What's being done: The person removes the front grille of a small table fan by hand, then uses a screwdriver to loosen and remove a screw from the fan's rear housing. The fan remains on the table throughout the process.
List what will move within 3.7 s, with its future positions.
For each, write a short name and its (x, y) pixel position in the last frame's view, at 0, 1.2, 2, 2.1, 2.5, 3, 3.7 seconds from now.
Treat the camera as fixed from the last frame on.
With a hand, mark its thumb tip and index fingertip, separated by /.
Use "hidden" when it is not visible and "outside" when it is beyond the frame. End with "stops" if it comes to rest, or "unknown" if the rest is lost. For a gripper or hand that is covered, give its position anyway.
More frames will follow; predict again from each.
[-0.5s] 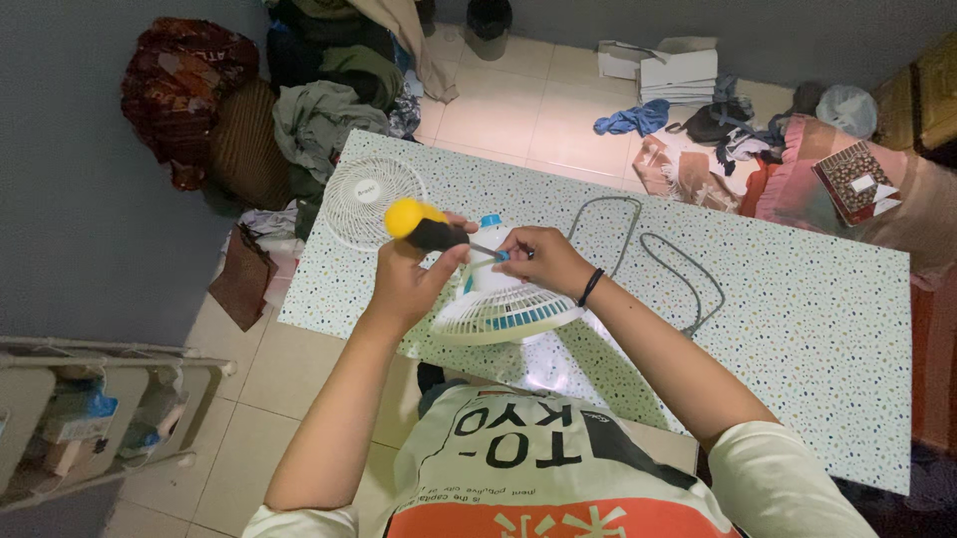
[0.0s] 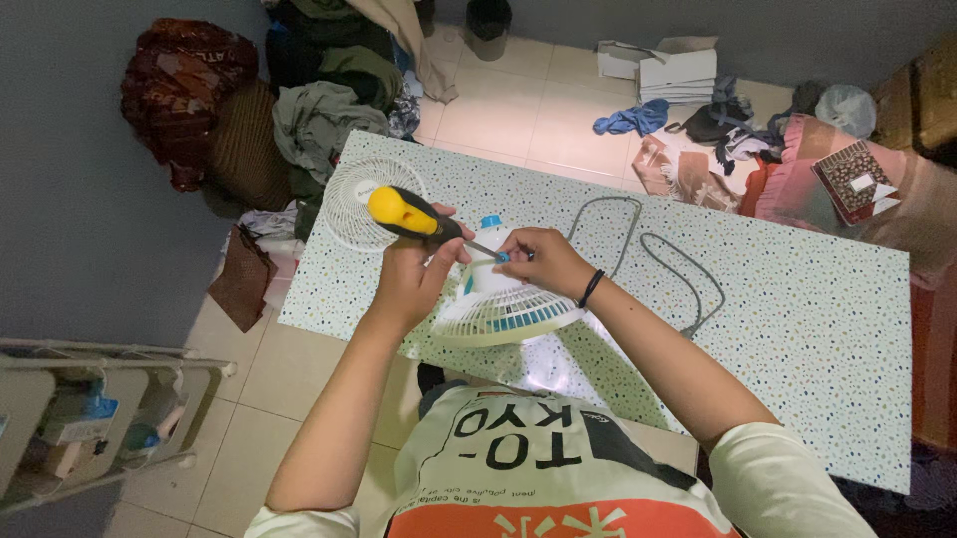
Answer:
yellow and black screwdriver: (437, 229) (373, 210) (410, 198) (435, 197) (516, 197) (620, 222) (598, 220)
tiny metal screw: hidden (503, 258) (535, 262) (550, 265) (627, 279) hidden hidden
left hand: (458, 244)/(462, 249) (382, 207)/(382, 199) (407, 193)/(415, 189) (434, 192)/(440, 187) (525, 199)/(523, 186) (630, 239)/(637, 222) (611, 232)/(616, 219)
right hand: (499, 271)/(504, 262) (498, 276)/(503, 262) (537, 271)/(534, 263) (555, 274)/(553, 271) (632, 287)/(628, 284) (629, 341)/(630, 335) (640, 330)/(637, 328)

